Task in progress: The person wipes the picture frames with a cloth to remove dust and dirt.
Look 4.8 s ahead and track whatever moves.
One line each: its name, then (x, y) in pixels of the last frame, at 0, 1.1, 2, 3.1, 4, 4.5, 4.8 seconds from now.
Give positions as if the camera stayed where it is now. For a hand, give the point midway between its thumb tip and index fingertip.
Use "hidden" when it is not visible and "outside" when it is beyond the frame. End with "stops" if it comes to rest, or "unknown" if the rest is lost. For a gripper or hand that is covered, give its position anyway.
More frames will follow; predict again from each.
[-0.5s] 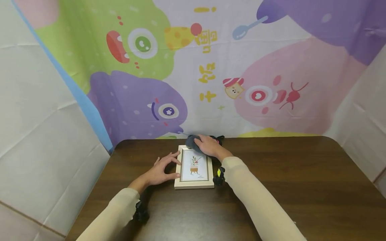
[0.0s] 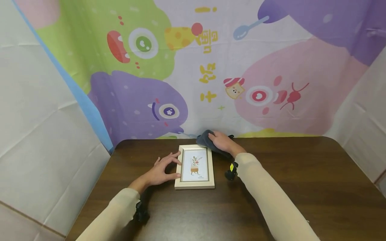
dark gray cleaning cloth: (212, 141) (195, 143) (205, 143) (202, 143) (196, 142) (201, 136) (208, 136)
right hand: (206, 132) (183, 136) (197, 133) (191, 135) (188, 133) (198, 126) (206, 125)

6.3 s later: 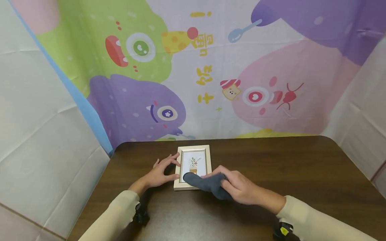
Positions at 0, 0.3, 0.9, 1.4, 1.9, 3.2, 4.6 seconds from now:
dark gray cleaning cloth: (211, 185) (205, 210) (208, 214) (211, 217) (211, 217) (211, 217) (216, 216)
left hand: (179, 168) (179, 168) (179, 168) (179, 168) (179, 167) (185, 199) (207, 226)
right hand: (210, 176) (203, 209) (204, 235) (207, 214) (213, 189) (209, 165) (207, 168)

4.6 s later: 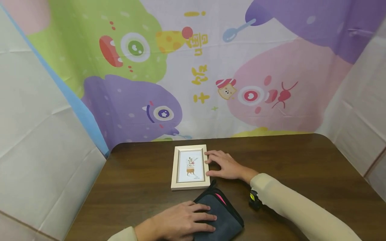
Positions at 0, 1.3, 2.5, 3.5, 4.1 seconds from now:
dark gray cleaning cloth: (213, 216) (217, 216) (186, 201) (169, 140) (171, 143)
left hand: (204, 226) (208, 218) (176, 184) (160, 133) (164, 137)

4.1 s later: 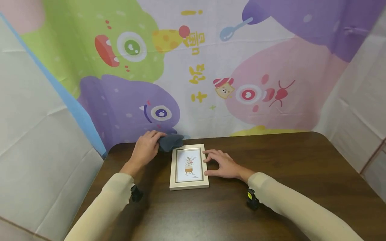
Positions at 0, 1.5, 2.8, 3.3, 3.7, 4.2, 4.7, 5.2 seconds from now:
dark gray cleaning cloth: (169, 143) (176, 158) (176, 172) (177, 156) (177, 151) (177, 158) (176, 172) (176, 179)
left hand: (162, 137) (172, 161) (173, 175) (174, 159) (175, 154) (174, 162) (173, 177) (171, 183)

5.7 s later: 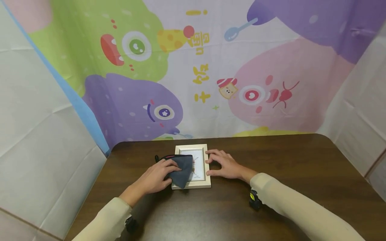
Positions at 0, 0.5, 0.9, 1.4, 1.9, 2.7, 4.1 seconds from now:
dark gray cleaning cloth: (179, 169) (179, 156) (180, 151) (173, 142) (171, 142) (171, 145) (164, 181)
left hand: (175, 171) (177, 159) (177, 154) (169, 139) (169, 141) (171, 143) (166, 176)

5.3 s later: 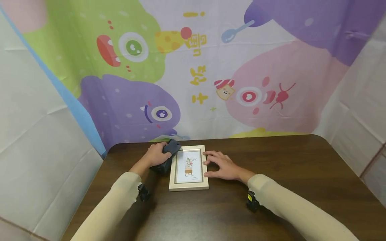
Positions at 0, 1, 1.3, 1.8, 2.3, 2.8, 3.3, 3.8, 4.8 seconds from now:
dark gray cleaning cloth: (166, 154) (164, 175) (161, 184) (163, 177) (167, 157) (169, 154) (167, 155) (177, 177) (186, 181)
left hand: (169, 149) (166, 171) (166, 178) (169, 169) (169, 151) (168, 151) (163, 155) (171, 180) (188, 188)

